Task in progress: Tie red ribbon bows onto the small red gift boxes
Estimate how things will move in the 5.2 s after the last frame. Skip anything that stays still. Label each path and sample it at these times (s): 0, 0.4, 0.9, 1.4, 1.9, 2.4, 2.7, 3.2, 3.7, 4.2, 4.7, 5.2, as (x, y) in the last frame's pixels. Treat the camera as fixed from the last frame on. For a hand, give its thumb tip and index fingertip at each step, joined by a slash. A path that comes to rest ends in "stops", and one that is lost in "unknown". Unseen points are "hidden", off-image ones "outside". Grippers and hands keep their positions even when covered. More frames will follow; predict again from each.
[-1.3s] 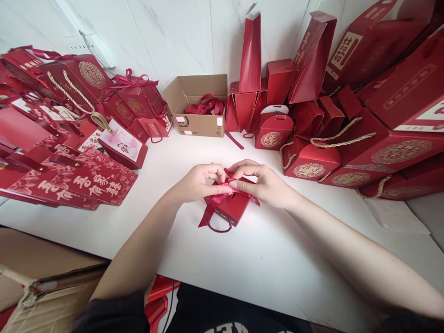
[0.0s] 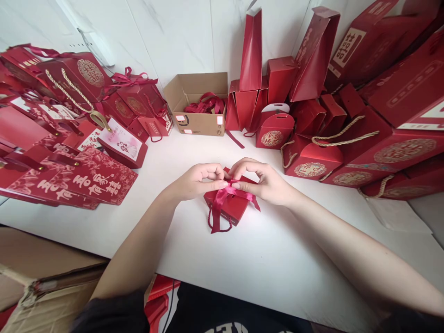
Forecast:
red satin ribbon: (228, 191) (228, 191) (226, 192) (225, 193) (226, 192) (227, 190) (231, 191) (240, 192) (239, 191) (236, 192) (235, 191) (236, 186)
left hand: (228, 183)/(218, 186) (228, 185)/(220, 187) (229, 183)/(221, 188) (235, 194)/(230, 186) (228, 192)/(235, 193) (226, 190)/(232, 191) (224, 189)/(230, 193) (231, 183)/(239, 188) (230, 181)/(221, 186) (232, 182)/(226, 191) (221, 188)/(216, 197) (218, 180)/(213, 184)
right hand: (234, 186)/(235, 185) (232, 190)/(230, 185) (236, 189)/(233, 192) (240, 188)/(234, 195) (242, 188)/(241, 190) (239, 191)/(236, 191) (238, 191)/(238, 192) (244, 182)/(238, 183) (243, 188)/(240, 189) (244, 191)/(241, 192) (251, 190)/(250, 191) (253, 179)/(251, 181)

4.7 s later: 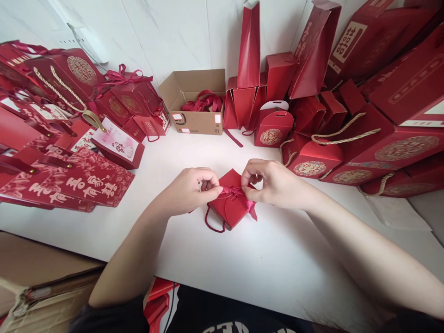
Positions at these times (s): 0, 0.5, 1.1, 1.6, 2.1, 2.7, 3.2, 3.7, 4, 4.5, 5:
left hand: (219, 190)/(214, 198) (215, 181)/(210, 185) (202, 174)/(204, 177) (217, 202)/(225, 203) (214, 194)/(214, 191) (220, 199)/(215, 199) (226, 212)/(219, 209) (226, 198)/(215, 204) (222, 187)/(214, 194) (223, 185)/(220, 195) (225, 185)/(218, 197)
right hand: (249, 191)/(249, 191) (252, 180)/(249, 181) (246, 188)/(243, 187) (246, 189)/(242, 190) (243, 190)/(243, 192) (237, 188)/(239, 193) (237, 195)/(244, 198) (239, 192)/(251, 199) (241, 184)/(252, 193) (241, 188)/(243, 195) (241, 184)/(250, 194)

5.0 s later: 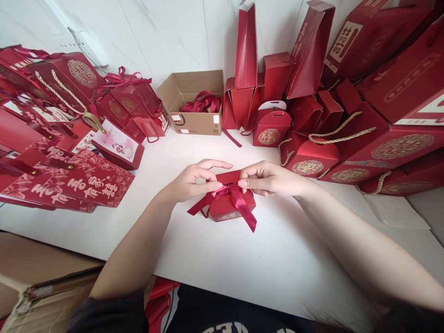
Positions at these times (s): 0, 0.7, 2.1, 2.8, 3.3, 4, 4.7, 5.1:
small red gift box with cord handle: (230, 196) (226, 186) (233, 190) (231, 197) (230, 196) (228, 194) (223, 188) (222, 193)
red satin ribbon: (230, 189) (232, 181) (234, 182) (236, 188) (235, 185) (234, 182) (225, 178) (225, 182)
left hand: (223, 185)/(216, 196) (217, 172)/(210, 178) (224, 178)/(213, 185) (236, 190)/(211, 189) (235, 187)/(216, 191) (229, 182)/(211, 187) (209, 155)/(211, 174) (217, 178)/(204, 180)
right hand: (238, 184)/(247, 194) (241, 175)/(249, 184) (241, 174)/(256, 183) (237, 181)/(251, 189) (236, 172)/(251, 181) (244, 198)/(263, 199) (264, 190)/(266, 194) (244, 177)/(248, 186)

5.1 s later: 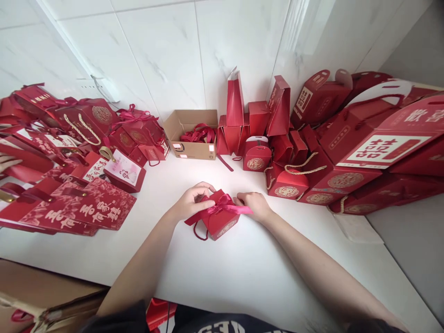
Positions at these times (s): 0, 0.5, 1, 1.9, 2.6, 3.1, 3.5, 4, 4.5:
small red gift box with cord handle: (219, 216) (229, 212) (239, 209) (243, 203) (248, 207) (247, 205) (248, 205) (246, 204) (243, 203)
red satin ribbon: (221, 206) (232, 200) (247, 197) (244, 198) (249, 203) (250, 202) (251, 201) (248, 202) (245, 200)
left hand: (215, 203)/(204, 205) (233, 211)/(227, 196) (248, 198)/(243, 197) (239, 192)/(235, 201) (244, 195)/(230, 205) (244, 191)/(234, 204) (243, 190)/(239, 204) (239, 192)/(234, 204) (236, 188)/(233, 200)
right hand: (238, 200)/(241, 207) (246, 208)/(246, 210) (257, 211)/(254, 210) (255, 196)/(255, 201) (260, 197)/(266, 213) (261, 194)/(268, 210) (263, 194)/(270, 210) (259, 210)/(270, 214) (261, 209)/(262, 211)

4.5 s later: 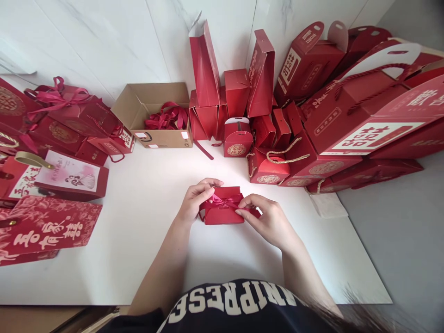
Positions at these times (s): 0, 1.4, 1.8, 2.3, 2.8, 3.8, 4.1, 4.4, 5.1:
small red gift box with cord handle: (223, 205) (225, 202) (228, 208) (226, 208) (227, 207) (229, 207) (229, 207) (228, 204) (225, 216)
red satin ribbon: (225, 203) (225, 199) (228, 203) (226, 203) (227, 202) (229, 203) (229, 203) (227, 201) (227, 213)
left hand: (214, 189)/(211, 203) (215, 189)/(215, 203) (219, 193)/(215, 209) (220, 193)/(209, 206) (220, 192)/(211, 206) (223, 194)/(212, 208) (223, 192)/(213, 207) (216, 188)/(217, 203) (224, 197)/(216, 210)
right hand: (241, 210)/(242, 213) (262, 204)/(250, 195) (246, 194)/(251, 211) (242, 206)/(252, 216) (246, 202)/(253, 204) (242, 201)/(247, 210) (244, 198)/(249, 209) (251, 195)/(259, 205) (239, 210)/(241, 217)

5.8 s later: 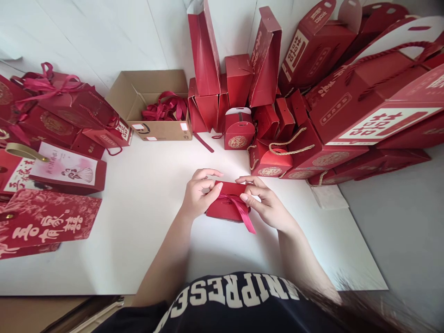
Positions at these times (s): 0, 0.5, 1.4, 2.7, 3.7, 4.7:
small red gift box with cord handle: (227, 202) (230, 206) (220, 199) (222, 194) (228, 196) (226, 196)
red satin ribbon: (232, 198) (230, 203) (219, 187) (220, 189) (224, 192) (225, 191)
left hand: (222, 185)/(211, 200) (219, 188)/(214, 202) (221, 189)/(205, 193) (215, 191)/(210, 196) (220, 193)/(212, 199) (215, 184)/(212, 197)
right hand: (242, 195)/(246, 208) (246, 191)/(249, 205) (231, 218)/(221, 215) (245, 201)/(244, 202) (250, 222)/(254, 226) (235, 223)/(228, 224)

